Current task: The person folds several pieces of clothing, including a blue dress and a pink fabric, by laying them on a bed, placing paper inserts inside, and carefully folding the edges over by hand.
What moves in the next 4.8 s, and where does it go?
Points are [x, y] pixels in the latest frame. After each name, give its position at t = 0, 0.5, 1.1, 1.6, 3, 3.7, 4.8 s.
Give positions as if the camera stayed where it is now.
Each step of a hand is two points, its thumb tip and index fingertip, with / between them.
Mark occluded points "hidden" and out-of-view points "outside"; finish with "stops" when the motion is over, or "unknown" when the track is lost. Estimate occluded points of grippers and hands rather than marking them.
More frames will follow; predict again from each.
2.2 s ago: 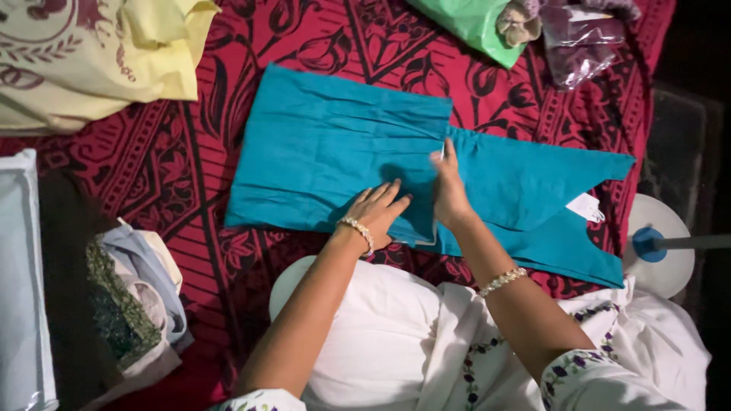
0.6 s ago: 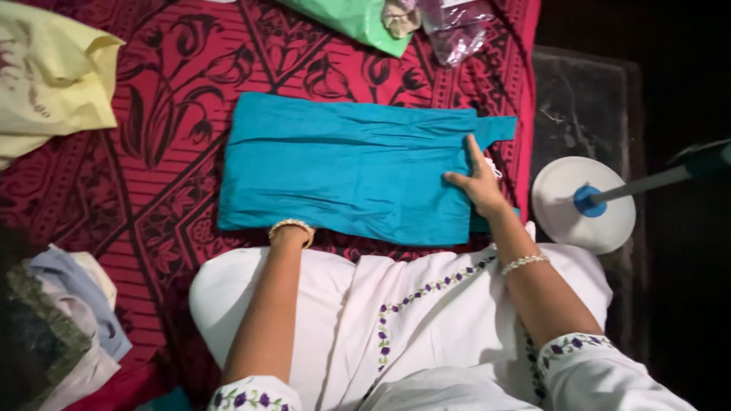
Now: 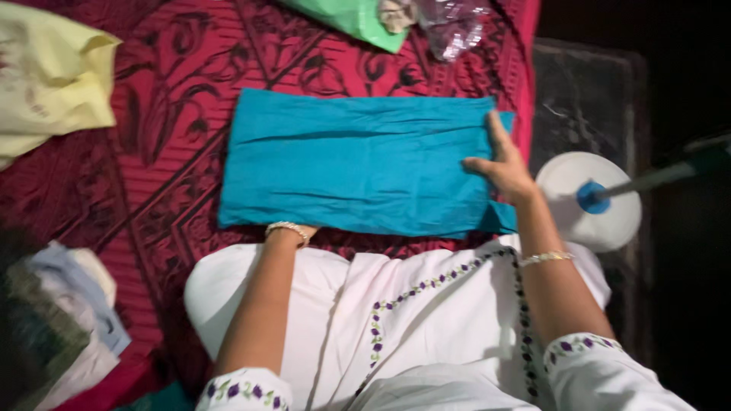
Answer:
turquoise embroidered dress: [365, 166] [398, 164] [388, 159] [382, 163] [392, 153] [369, 151] [363, 158]
left hand: [331, 204]/[317, 181] [329, 194]/[316, 178] [335, 207]/[336, 203] [302, 159]/[284, 121] [277, 186]/[245, 186] [283, 203]/[264, 199] [296, 158]/[269, 121]
right hand: [469, 165]/[493, 115] [496, 170]/[520, 123] [405, 162]/[421, 125] [381, 151]/[401, 123] [393, 124]/[408, 94] [266, 80]/[284, 74] [441, 129]/[464, 104]

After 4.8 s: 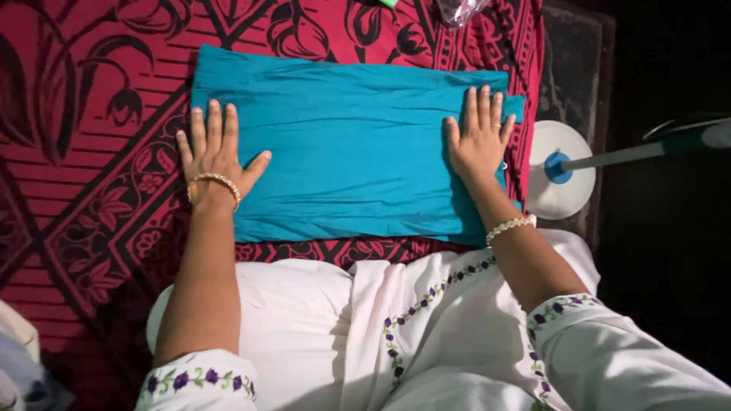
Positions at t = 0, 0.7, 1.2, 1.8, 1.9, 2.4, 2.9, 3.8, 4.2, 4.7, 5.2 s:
turquoise embroidered dress: [354, 154] [379, 154] [394, 148] [416, 143] [416, 147] [425, 153] [421, 126] [385, 127] [388, 123] [394, 121] [385, 142]
left hand: [268, 154]/[228, 104] [230, 177]/[210, 156] [267, 153]/[264, 105] [493, 158]/[477, 108] [493, 164]/[480, 124] [441, 164]/[420, 133] [416, 121]/[416, 105] [365, 187]/[350, 157] [332, 159]/[314, 163] [336, 152]/[317, 158] [341, 163]/[335, 168]
right hand: [446, 118]/[473, 88] [337, 168]/[370, 125] [311, 155]/[335, 115] [500, 122]/[467, 121] [513, 125]/[481, 128] [501, 143]/[521, 130] [486, 136]/[492, 122] [498, 136]/[481, 132] [450, 147]/[471, 134] [446, 157]/[450, 148] [436, 168]/[423, 169]

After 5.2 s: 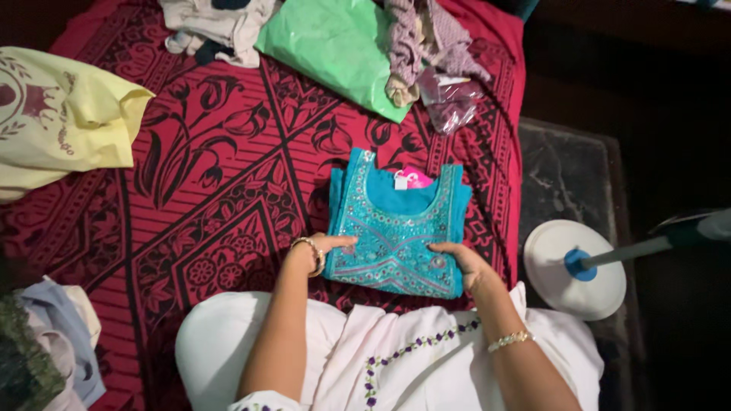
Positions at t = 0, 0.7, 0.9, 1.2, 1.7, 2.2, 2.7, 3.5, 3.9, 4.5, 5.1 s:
turquoise embroidered dress: [399, 228] [419, 198] [386, 192] stops
pink and turquoise scarf: outside outside outside outside outside outside [190, 268] [284, 241] [289, 252] [340, 187] [386, 91]
left hand: [354, 238]/[351, 244] [366, 174]/[348, 143] [306, 237]/[288, 214] [172, 344]/[142, 333] outside outside [326, 234]/[319, 224] [248, 237]/[235, 226] [412, 285]/[421, 274] [293, 195]/[305, 169] [378, 16]/[421, 1]
right hand: [431, 244]/[423, 247] [380, 234]/[349, 241] [358, 241]/[341, 255] [333, 227]/[325, 233] [329, 243]/[324, 245] [326, 252]/[318, 253] [393, 197]/[379, 199] [511, 198]/[474, 200] [495, 185]/[487, 178] [596, 227]/[591, 220] [513, 174]/[495, 138]

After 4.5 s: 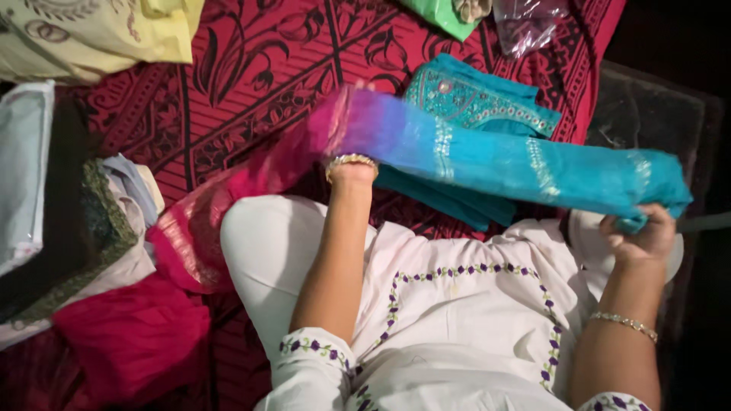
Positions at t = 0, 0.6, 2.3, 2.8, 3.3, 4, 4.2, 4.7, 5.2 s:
pink and turquoise scarf: [377, 128] outside [625, 4] [463, 165] [434, 189] [438, 199] [441, 196] [459, 179] [469, 173]
left hand: [331, 126]/[346, 102] outside outside [332, 128]/[346, 140] [349, 192]/[345, 172] [353, 167]/[352, 169] [356, 174]/[351, 174] [431, 206]/[434, 179] [511, 179]/[520, 134]
right hand: [641, 205]/[638, 198] [559, 110]/[548, 74] unknown

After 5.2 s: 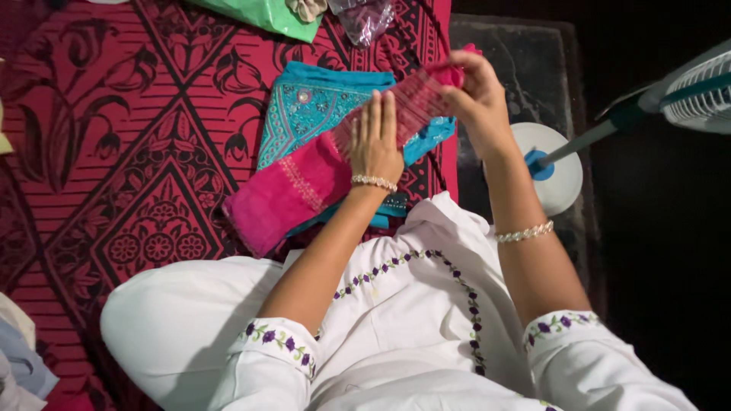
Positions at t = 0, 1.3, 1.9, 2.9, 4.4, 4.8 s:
pink and turquoise scarf: [348, 154] [362, 171] [339, 168] [315, 173] [296, 112] [305, 154]
left hand: [399, 142]/[388, 96] [353, 139]/[349, 122] [253, 206]/[244, 213] [207, 181]/[201, 196] [165, 184]/[159, 173] [202, 187]/[177, 202]
right hand: [447, 95]/[452, 67] [431, 125]/[440, 92] [317, 181]/[311, 148] [371, 119]/[380, 108] [388, 125]/[363, 117] [381, 133]/[371, 125]

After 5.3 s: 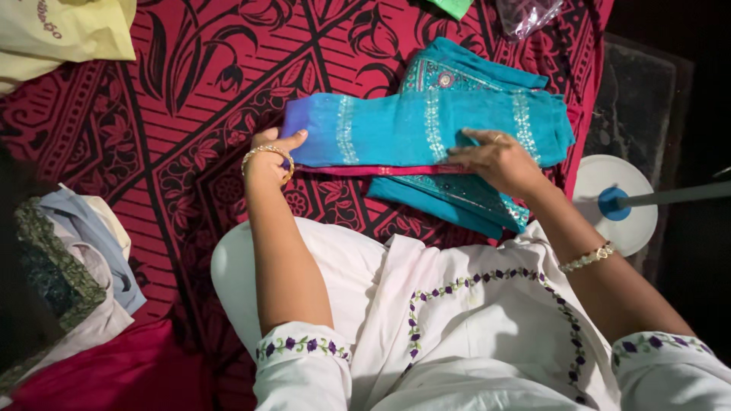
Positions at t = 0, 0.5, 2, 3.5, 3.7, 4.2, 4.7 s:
pink and turquoise scarf: [425, 132] [418, 132] [483, 134] [132, 182] [132, 182] [132, 182] hidden
plain pink garment: [114, 368] [114, 368] [114, 368] [114, 368] [66, 367] [58, 365] [232, 161]
left hand: [305, 131]/[299, 131] [296, 126]/[297, 125] [439, 137]/[422, 136] [148, 248]/[103, 241] [189, 323]/[110, 329] [114, 344]/[77, 339] [193, 159]/[184, 141]
right hand: [464, 163]/[450, 152] [443, 170]/[439, 156] [521, 134]/[556, 107] [176, 257]/[145, 250] [164, 306]/[140, 299] [152, 286]/[131, 286] [307, 124]/[265, 121]

